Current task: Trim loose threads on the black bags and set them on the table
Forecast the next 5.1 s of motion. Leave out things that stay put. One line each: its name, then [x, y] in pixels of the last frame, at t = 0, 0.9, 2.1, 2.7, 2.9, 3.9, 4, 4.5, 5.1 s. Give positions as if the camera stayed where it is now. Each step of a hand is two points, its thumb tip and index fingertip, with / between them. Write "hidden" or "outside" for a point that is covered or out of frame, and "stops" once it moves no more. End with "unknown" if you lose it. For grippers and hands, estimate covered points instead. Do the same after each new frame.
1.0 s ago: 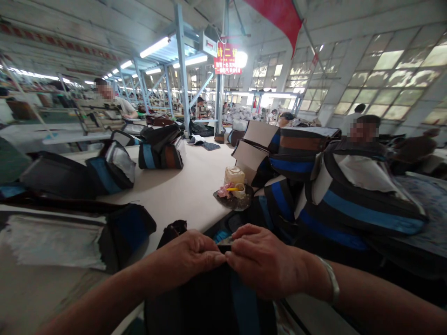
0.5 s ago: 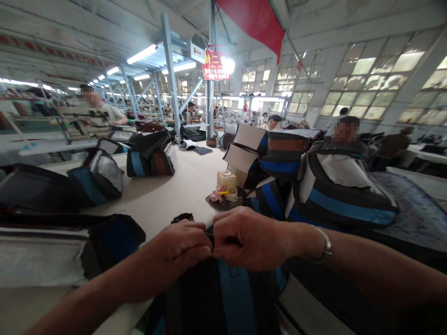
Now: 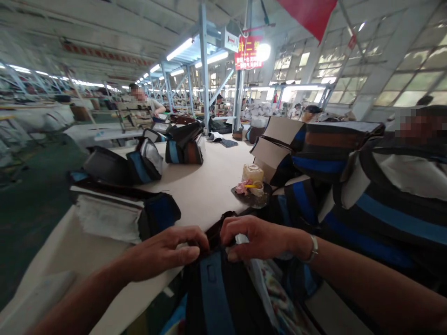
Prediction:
black bag with teal and blue stripes: [225, 287] [236, 285] [233, 280] [232, 280] [233, 279] [232, 283] [233, 282] [234, 288] [237, 287]
left hand: [206, 255]/[205, 261] [229, 255]/[221, 264] [223, 249]/[216, 264] [225, 253]/[220, 269] [224, 251]/[219, 266] [224, 253]/[217, 271] [224, 254]/[215, 273] [233, 254]/[214, 271] [230, 252]/[223, 273]
right hand: [231, 263]/[229, 251] [237, 259]/[235, 247] [234, 245]/[228, 244] [230, 230]/[232, 236] [233, 252]/[231, 243] [228, 256]/[229, 247] [228, 257]/[231, 250] [242, 269]/[244, 274] [240, 260]/[256, 262]

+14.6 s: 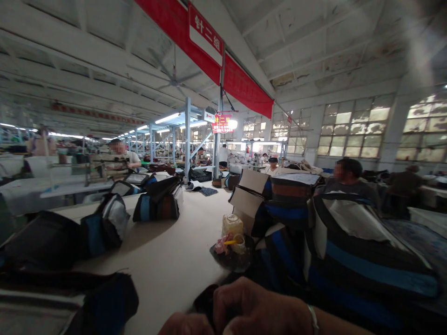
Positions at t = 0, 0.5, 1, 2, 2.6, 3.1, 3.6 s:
black bag with teal and blue stripes: [208, 305] outside outside outside outside stops
right hand: outside outside outside/[221, 319] [234, 325]/[234, 331] [230, 323]/[228, 320] [231, 330]/[224, 331] [226, 332]/[221, 328]

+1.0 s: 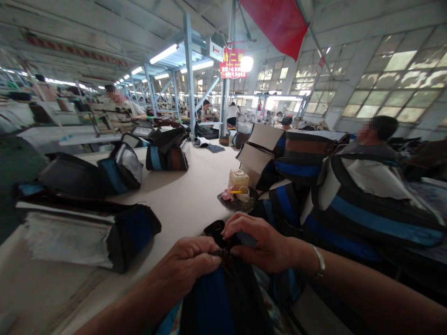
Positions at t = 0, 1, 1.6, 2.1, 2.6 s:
right hand: [233, 254]/[226, 242] [237, 246]/[237, 251] [233, 245]/[232, 243] [233, 249]/[227, 249] [229, 250]/[225, 247]

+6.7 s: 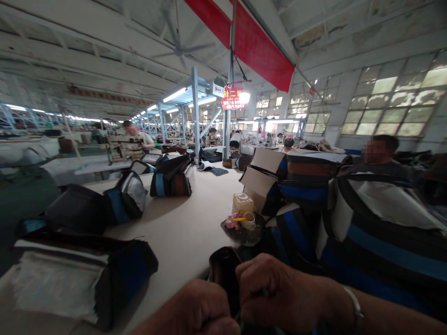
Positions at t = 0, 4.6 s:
black bag with teal and blue stripes: [225, 288] [170, 229]
black bag with brown stripe: [180, 179] [177, 252]
left hand: [239, 315]/[205, 332] [139, 286]/[152, 301]
right hand: [242, 321]/[253, 321] [196, 218]/[208, 219]

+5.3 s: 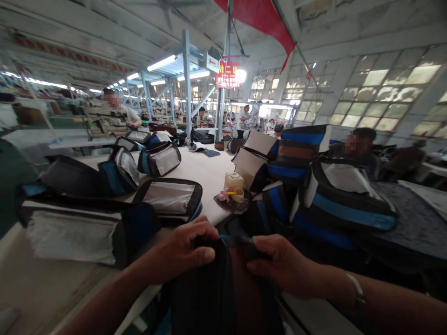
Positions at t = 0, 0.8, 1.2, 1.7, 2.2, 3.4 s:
black bag with brown stripe: [223, 287] [226, 285] [224, 270] [221, 255] [224, 259] [207, 270]
left hand: [216, 254]/[215, 250] [224, 260]/[219, 263] [220, 249]/[219, 251] [217, 233]/[215, 243] [223, 224]/[214, 243] [177, 262]/[180, 266]
right hand: [248, 270]/[258, 272] [230, 249]/[230, 247] [227, 242]/[227, 242] [224, 230]/[226, 230] [231, 239]/[226, 241] [191, 240]/[193, 250]

